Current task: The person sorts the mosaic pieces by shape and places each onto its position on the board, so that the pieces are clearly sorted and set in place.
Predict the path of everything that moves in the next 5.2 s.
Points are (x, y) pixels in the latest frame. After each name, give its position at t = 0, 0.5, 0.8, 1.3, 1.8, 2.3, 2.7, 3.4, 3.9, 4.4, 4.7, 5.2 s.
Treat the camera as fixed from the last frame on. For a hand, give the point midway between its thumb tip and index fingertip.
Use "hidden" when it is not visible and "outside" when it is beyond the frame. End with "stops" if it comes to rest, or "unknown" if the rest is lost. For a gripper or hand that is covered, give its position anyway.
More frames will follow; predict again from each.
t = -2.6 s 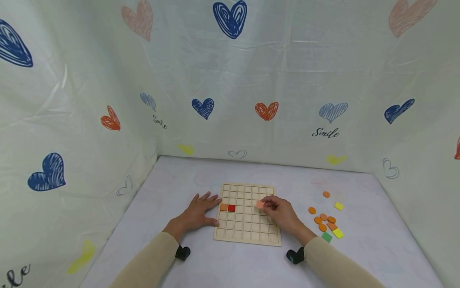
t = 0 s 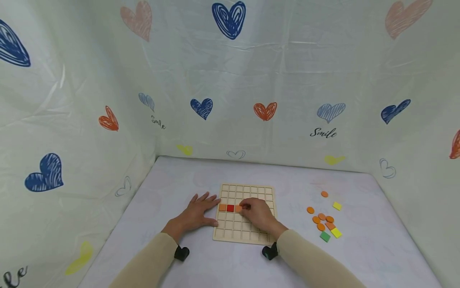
right hand: (237, 211) (237, 212) (237, 211) (238, 210) (241, 208) (250, 208) (262, 211) (295, 221) (314, 229) (326, 240) (325, 241) (324, 243)

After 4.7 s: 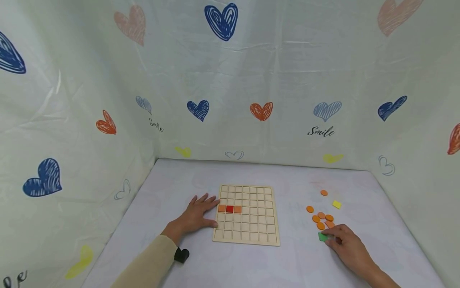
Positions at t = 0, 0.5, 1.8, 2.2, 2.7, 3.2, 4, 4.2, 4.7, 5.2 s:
green square tile: (323, 237) (322, 238) (305, 217) (300, 212) (294, 209) (287, 208) (273, 206) (268, 205) (257, 204) (251, 206)
right hand: (325, 240) (324, 242) (308, 219) (303, 215) (296, 212) (289, 210) (275, 207) (270, 207) (258, 207) (250, 209)

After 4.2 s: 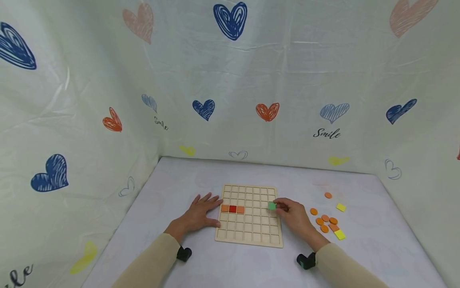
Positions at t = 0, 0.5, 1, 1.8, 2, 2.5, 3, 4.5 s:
green square tile: (272, 206) (261, 205) (254, 206) (248, 210) stops
right hand: (274, 208) (262, 208) (253, 209) (248, 213) (248, 213) (248, 213) (248, 212) (285, 210)

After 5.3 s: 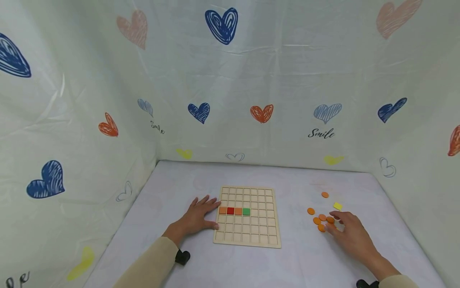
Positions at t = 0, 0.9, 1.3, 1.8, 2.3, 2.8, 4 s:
yellow square tile: hidden (343, 228) (343, 228) (345, 225) (344, 225) (342, 220) (333, 215)
right hand: (328, 223) (346, 229) (347, 231) (350, 228) (349, 227) (347, 223) (338, 218)

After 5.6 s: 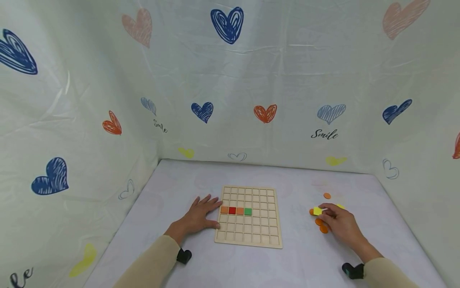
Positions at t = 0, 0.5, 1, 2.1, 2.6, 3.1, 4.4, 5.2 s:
yellow square tile: (318, 211) (310, 210) (303, 209) (286, 208) (277, 209) (268, 209) (256, 212) (256, 212)
right hand: (321, 214) (312, 213) (307, 212) (288, 211) (278, 212) (269, 212) (256, 215) (256, 215)

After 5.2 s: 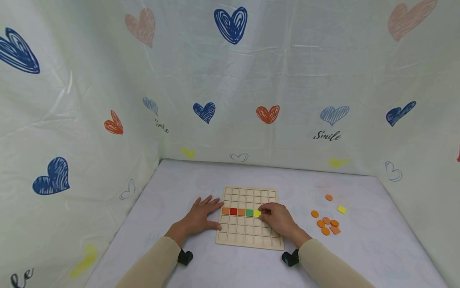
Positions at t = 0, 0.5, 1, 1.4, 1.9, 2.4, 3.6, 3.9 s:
right hand: (258, 217) (257, 216) (259, 214) (263, 213) (281, 216) (309, 222) (338, 232) (339, 234)

